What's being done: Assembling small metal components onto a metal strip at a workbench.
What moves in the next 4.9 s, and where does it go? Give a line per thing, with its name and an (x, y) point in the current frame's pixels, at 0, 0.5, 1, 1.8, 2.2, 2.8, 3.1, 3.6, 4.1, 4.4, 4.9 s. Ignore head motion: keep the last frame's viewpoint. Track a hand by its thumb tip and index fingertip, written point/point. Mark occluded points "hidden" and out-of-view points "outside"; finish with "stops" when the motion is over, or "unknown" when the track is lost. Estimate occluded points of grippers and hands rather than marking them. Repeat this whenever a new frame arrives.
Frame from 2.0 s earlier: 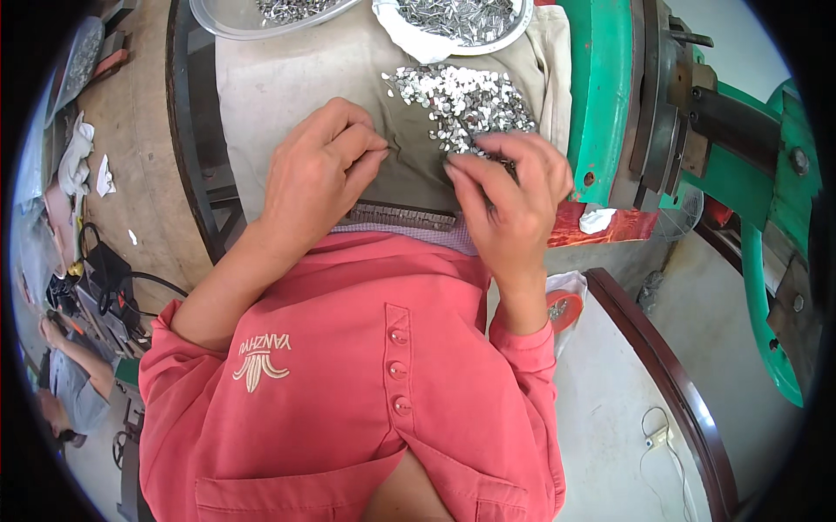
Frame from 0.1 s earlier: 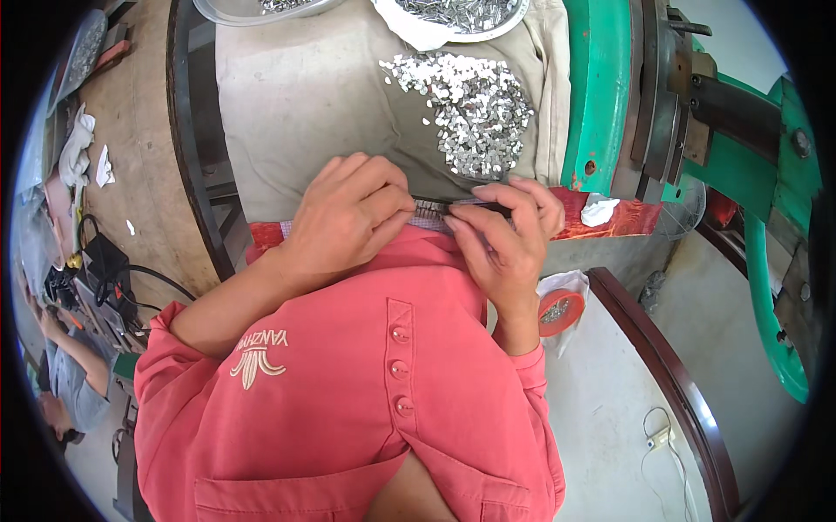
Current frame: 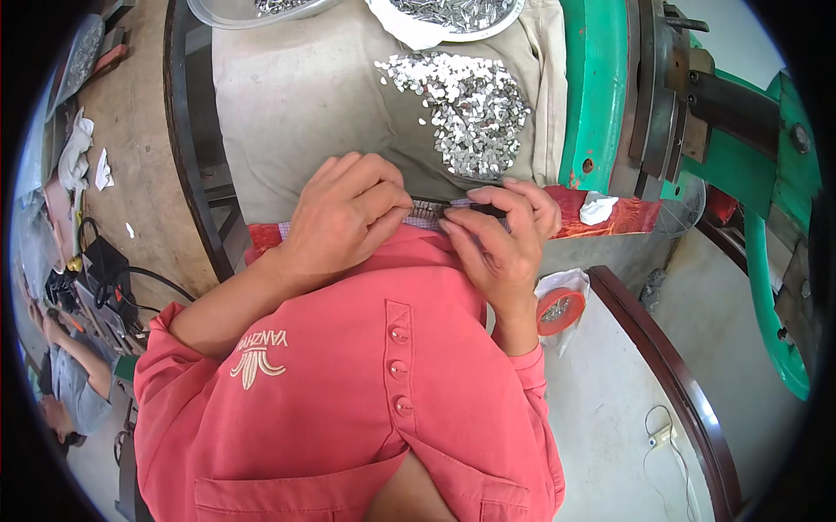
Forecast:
ribbed metal strip: (408, 207) (406, 208) (401, 205) (408, 207) (396, 204) (396, 203) (396, 203) (390, 203) (401, 186) stops
left hand: (395, 214)/(396, 206) (396, 223)/(403, 198) (393, 222)/(396, 200) (406, 217)/(407, 204) (389, 217)/(390, 197) (377, 221)/(391, 204) (371, 222)/(392, 207) (335, 217)/(344, 183) (345, 195)/(351, 169) stops
right hand: (447, 226)/(453, 217) (452, 205)/(457, 197) (433, 135)/(435, 131) (438, 221)/(443, 214) (440, 224)/(444, 213) (445, 228)/(447, 214) (446, 229)/(447, 214) (435, 229)/(446, 200) (450, 212)/(458, 189) (433, 212)/(433, 196) (453, 176)/(455, 158)

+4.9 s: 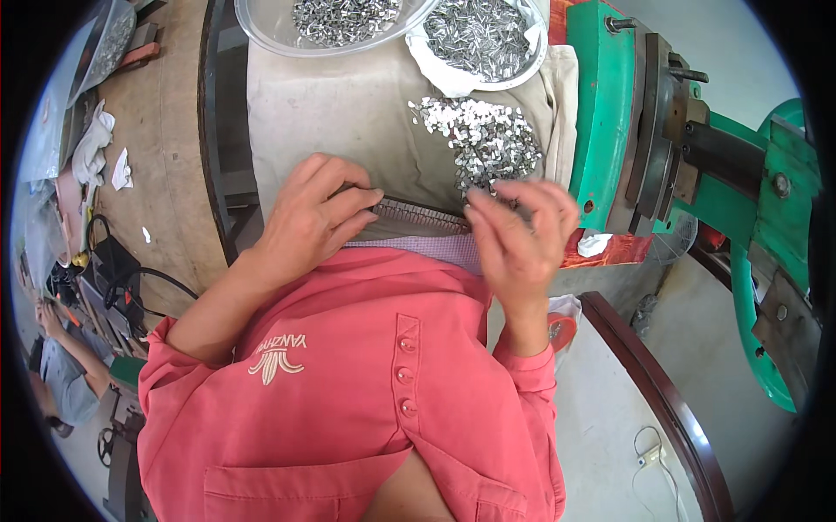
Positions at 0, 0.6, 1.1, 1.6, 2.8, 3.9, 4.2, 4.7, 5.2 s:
left hand: (361, 220)/(374, 193) (368, 215)/(372, 204) (367, 224)/(372, 204) (363, 224)/(370, 204) (362, 215)/(366, 206) (351, 176)/(348, 170) (350, 172)/(354, 163) (367, 203)/(367, 192) (367, 218)/(369, 206)
right hand: (469, 212)/(474, 197) (495, 55)/(497, 45) (450, 36)/(451, 26) (446, 38)/(448, 35) (461, 122)/(470, 118) (444, 182)/(437, 177) (432, 182)/(429, 172) (430, 181)/(436, 174) (415, 220)/(414, 214)

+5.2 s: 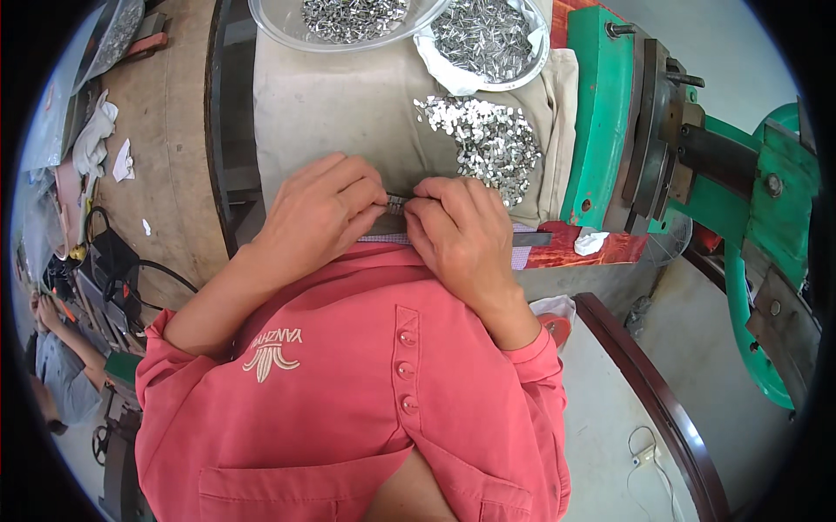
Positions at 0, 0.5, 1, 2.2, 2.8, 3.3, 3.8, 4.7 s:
ribbed metal strip: (408, 206) (421, 212) (416, 215) (411, 207) (388, 201) (418, 209) stops
left hand: (367, 214)/(370, 202) (367, 219)/(375, 200) (362, 213)/(367, 202) (364, 213)/(375, 193) (365, 213)/(372, 183) stops
right hand: (415, 216)/(414, 210) (469, 164)/(475, 154) (453, 37)/(463, 31) (425, 186)/(427, 177) (406, 192)/(411, 189) (429, 164)/(428, 156) (431, 164)/(430, 158) (437, 177)/(436, 168)

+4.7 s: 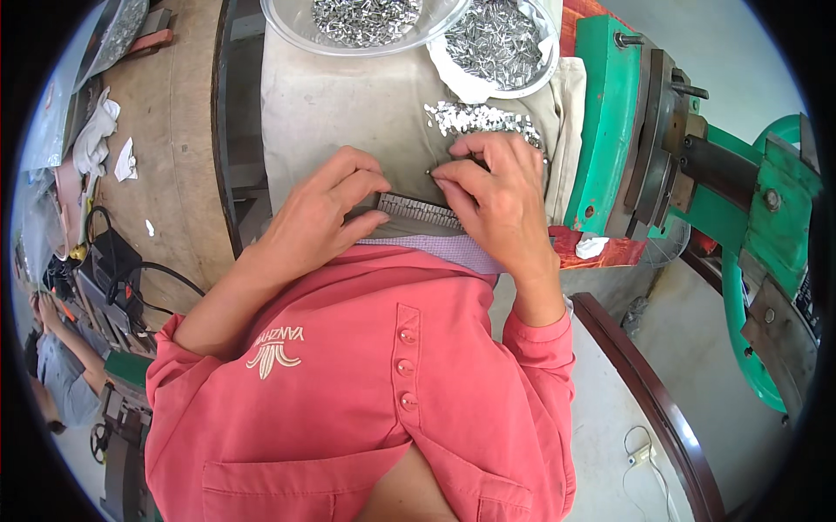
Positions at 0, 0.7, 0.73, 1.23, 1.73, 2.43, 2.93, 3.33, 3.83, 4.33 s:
ribbed metal strip: (426, 211) (425, 212) (424, 212) (409, 208) (407, 208) (427, 216) (423, 217) (432, 217) (432, 218) (425, 215)
small shiny metal link: (428, 172) (429, 173) (428, 173) (411, 199) hidden hidden hidden hidden hidden hidden
right hand: (445, 181)/(445, 172) (446, 189)/(445, 178) (445, 188)/(445, 177) (423, 203)/(425, 195) (426, 220)/(430, 208) (454, 238)/(468, 216) (450, 237)/(463, 218) (452, 236)/(463, 217) (454, 237)/(465, 217) (506, 168)/(510, 150)

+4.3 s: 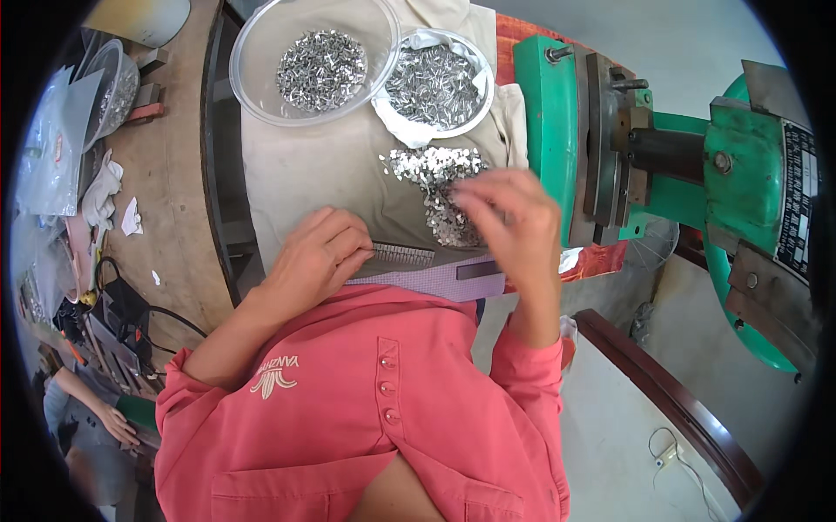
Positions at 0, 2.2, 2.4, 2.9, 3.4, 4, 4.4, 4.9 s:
ribbed metal strip: (395, 253) (391, 253) (391, 253) (391, 253) (391, 253) (391, 253) (391, 253) (374, 256)
left hand: (361, 258)/(361, 248) (447, 78)/(450, 67) (443, 75)/(440, 68) (468, 60)/(469, 55) (418, 86)/(422, 73) (423, 91)/(442, 66) (353, 243)/(366, 216) (333, 268)/(340, 244)
right hand: (461, 200)/(461, 183) (470, 75)/(452, 77) (463, 79)/(443, 79) (490, 52)/(464, 55) (471, 67)/(458, 73) (396, 222)/(400, 215) (398, 225)/(399, 217) (398, 232)/(403, 227)

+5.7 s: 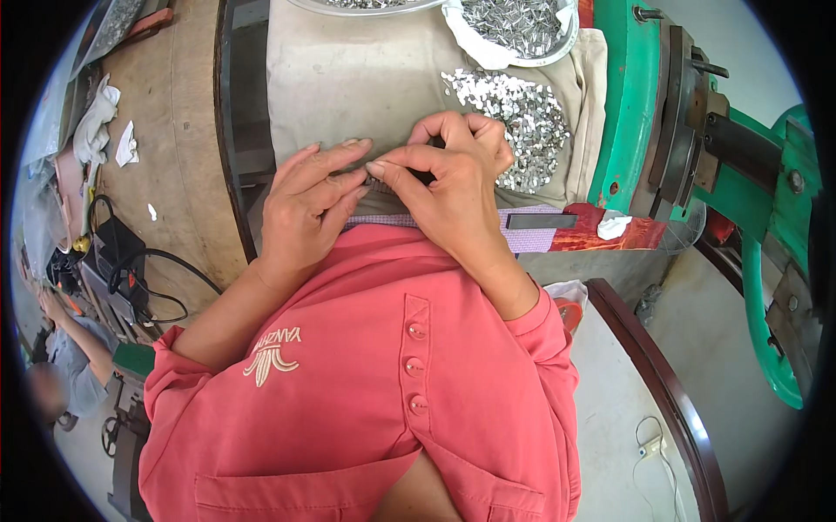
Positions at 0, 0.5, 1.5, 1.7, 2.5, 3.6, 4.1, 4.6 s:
ribbed metal strip: (381, 187) (382, 188) (381, 187) (389, 183) (402, 185) (407, 187) stops
right hand: (379, 171)/(388, 166) (382, 176)/(390, 167) (385, 174)/(394, 167) (397, 177)/(408, 171) (413, 183)/(424, 174) (445, 191)/(452, 186) (434, 184)/(443, 181) (455, 196)/(462, 190)

